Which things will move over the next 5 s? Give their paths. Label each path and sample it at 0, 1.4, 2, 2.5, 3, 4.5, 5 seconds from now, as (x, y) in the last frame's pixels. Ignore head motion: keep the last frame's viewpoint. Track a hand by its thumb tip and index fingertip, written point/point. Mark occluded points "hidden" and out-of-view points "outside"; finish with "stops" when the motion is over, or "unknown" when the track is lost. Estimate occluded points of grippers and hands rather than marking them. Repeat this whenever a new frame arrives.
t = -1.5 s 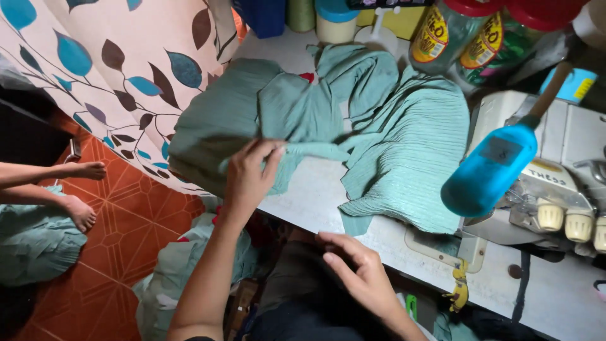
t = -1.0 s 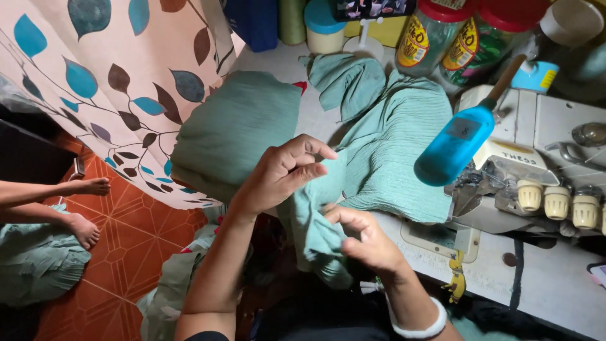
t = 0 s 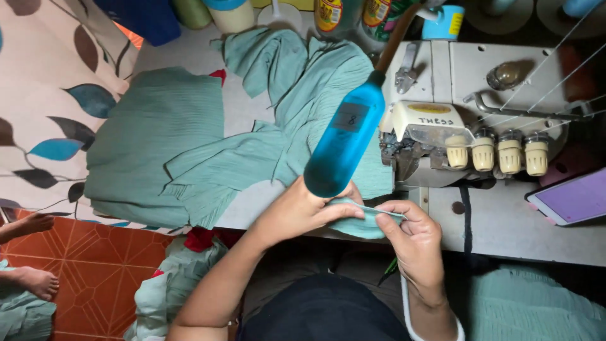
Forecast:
green fabric piece with straps: (232, 170) (227, 170) (231, 166) (236, 161) (233, 158) (205, 176) (280, 7)
green ribbed fabric panel: (317, 123) (326, 111) (327, 102) (334, 94) (332, 93) (328, 106) (333, 80)
green thread snips: (389, 270) (389, 270) (389, 270) (389, 270) (389, 270) (372, 269) (371, 291)
left hand: (362, 210)/(355, 207) (369, 155)/(349, 153) (371, 159)/(345, 156) (373, 156)/(358, 155) (372, 158)/(362, 154) (309, 140)/(295, 110) (224, 20)/outside
right hand: (379, 215)/(378, 209) (387, 210)/(374, 198) (392, 186)/(378, 197) (391, 184)/(379, 198) (394, 179)/(385, 198) (360, 307)/(358, 321) unknown

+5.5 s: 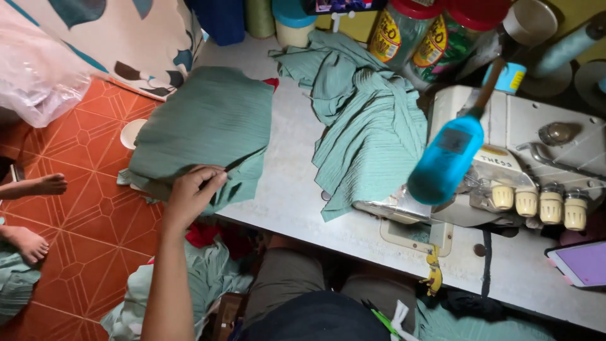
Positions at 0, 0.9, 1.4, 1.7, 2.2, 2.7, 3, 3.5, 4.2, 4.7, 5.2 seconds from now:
green ribbed fabric panel: (208, 133) (324, 185) (390, 306) (371, 228) (386, 225) (368, 212) stops
green fabric piece with straps: hidden hidden hidden hidden outside outside outside outside (300, 278) (267, 129) (274, 133)
green thread snips: (382, 319) hidden hidden hidden hidden outside outside hidden hidden hidden hidden
left hand: (227, 178)/(223, 187) (319, 278)/(330, 277) (381, 276)/(363, 286) (430, 199)/(417, 182) (411, 206)/(420, 182) (376, 231)/(381, 230) (359, 249)/(364, 247) outside (167, 211)/(209, 220) (222, 28)/(221, 47) (371, 179)/(379, 154)
right hand: (428, 330)/(391, 303) (339, 153)/(315, 149) outside/(365, 259) (366, 252)/(365, 235) (370, 261)/(365, 242) outside outside outside outside (434, 238)/(436, 230) (406, 228)/(416, 231)

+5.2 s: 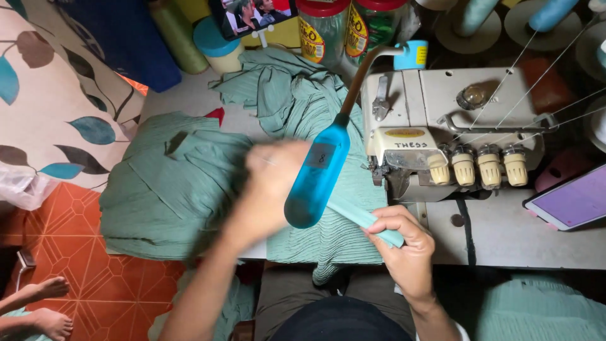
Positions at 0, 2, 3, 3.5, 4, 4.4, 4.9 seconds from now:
green ribbed fabric panel: (327, 232) (346, 231) (349, 242) (340, 243) (344, 248) (311, 206) (346, 222)
green fabric piece with straps: (194, 180) (213, 178) (211, 183) (208, 183) (212, 178) (209, 179) (209, 173)
left hand: (313, 192)/(316, 164) (355, 173)/(347, 172) (367, 200)/(358, 204) (364, 192)/(357, 195) (361, 195)/(359, 192) (370, 209)/(379, 191) (362, 182)/(364, 157)
right hand: (362, 230)/(370, 231) (366, 231)/(361, 218) (363, 237)/(359, 223) (362, 238)/(359, 219) (361, 240)/(359, 224) (365, 251)/(365, 244) (363, 255)/(376, 229)

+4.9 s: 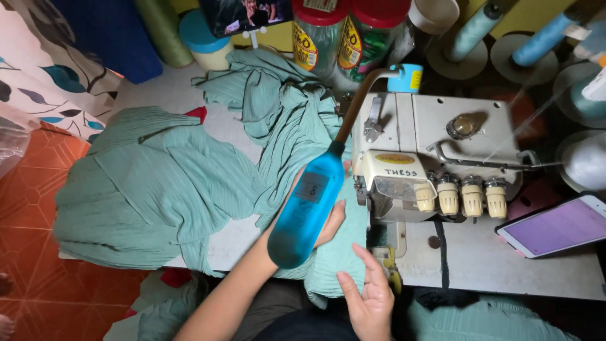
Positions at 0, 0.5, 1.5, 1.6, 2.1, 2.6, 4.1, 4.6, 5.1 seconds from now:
green ribbed fabric panel: (327, 242) (336, 224) (295, 168) (295, 168) (295, 168) (295, 168) (298, 144) (291, 145) (291, 144)
green fabric piece with straps: (185, 180) (182, 184) (155, 191) (151, 190) (162, 189) (182, 199) (197, 193) stops
left hand: (346, 202)/(350, 176) (332, 148)/(346, 124) (206, 231)/(198, 222) (205, 225)/(198, 226) (159, 199)/(156, 200) (323, 267)/(339, 260) (349, 204)/(343, 210) (347, 198)/(340, 206) (347, 205)/(339, 207)
right hand: (341, 274)/(356, 248) (348, 254)/(352, 234) (206, 314)/(199, 304) (227, 332)/(221, 324) (333, 285)/(330, 269) (354, 268)/(355, 250) (358, 260)/(349, 243) (361, 247)/(350, 237) (367, 246)/(353, 237)

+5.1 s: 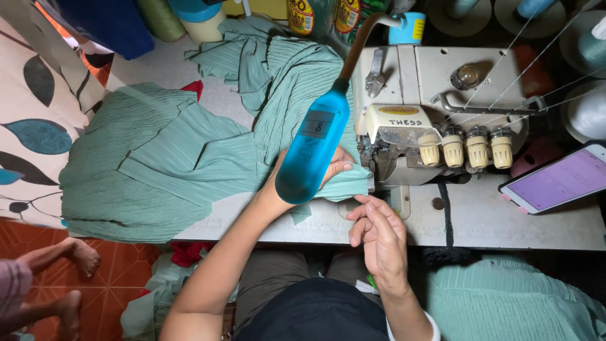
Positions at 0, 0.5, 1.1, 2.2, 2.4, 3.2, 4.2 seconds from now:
green ribbed fabric panel: (289, 104) (288, 102) (291, 103) (296, 92) (290, 87) stops
green fabric piece with straps: (194, 156) (191, 157) (202, 147) (188, 150) (177, 151) (220, 47) (232, 62)
green ribbed fabric panel: (99, 180) (99, 180) (99, 180) (99, 180) (99, 180) (99, 180) (187, 168)
left hand: (348, 163)/(340, 166) (351, 163)/(342, 169) (346, 172)/(353, 171) (330, 135)/(338, 116) (321, 130)/(327, 107) (217, 57)/(193, 15) (219, 234)/(219, 235)
right hand: (370, 204)/(356, 197) (370, 193)/(356, 198) (368, 193)/(359, 202) (372, 175)/(370, 207) (375, 200)/(379, 236) (354, 250)/(355, 277) (186, 133)/(182, 142)

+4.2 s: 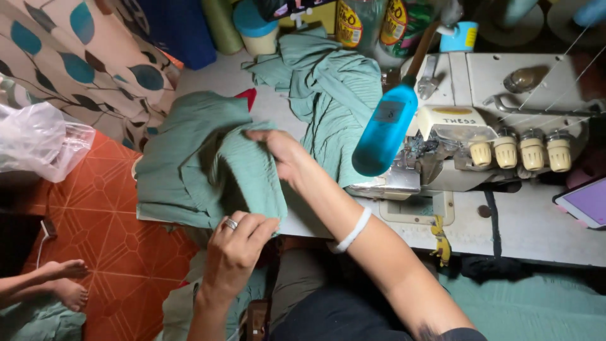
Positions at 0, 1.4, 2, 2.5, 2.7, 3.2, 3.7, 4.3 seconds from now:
green ribbed fabric panel: (241, 166) (363, 205) stops
green fabric piece with straps: (521, 308) outside outside (324, 294) (246, 184) (252, 172) (258, 174) (254, 188)
left hand: (275, 222)/(276, 223) (389, 239)/(395, 234) outside (240, 277)/(238, 258) (176, 154)/(155, 156) (267, 161)/(266, 147) (401, 196)/(393, 191) (269, 197)/(264, 180)
right hand: (245, 133)/(240, 142) outside outside (487, 319)/(481, 308) (464, 227)/(462, 221) (424, 198)/(424, 217) (426, 230)/(426, 231) (459, 215)/(466, 230)

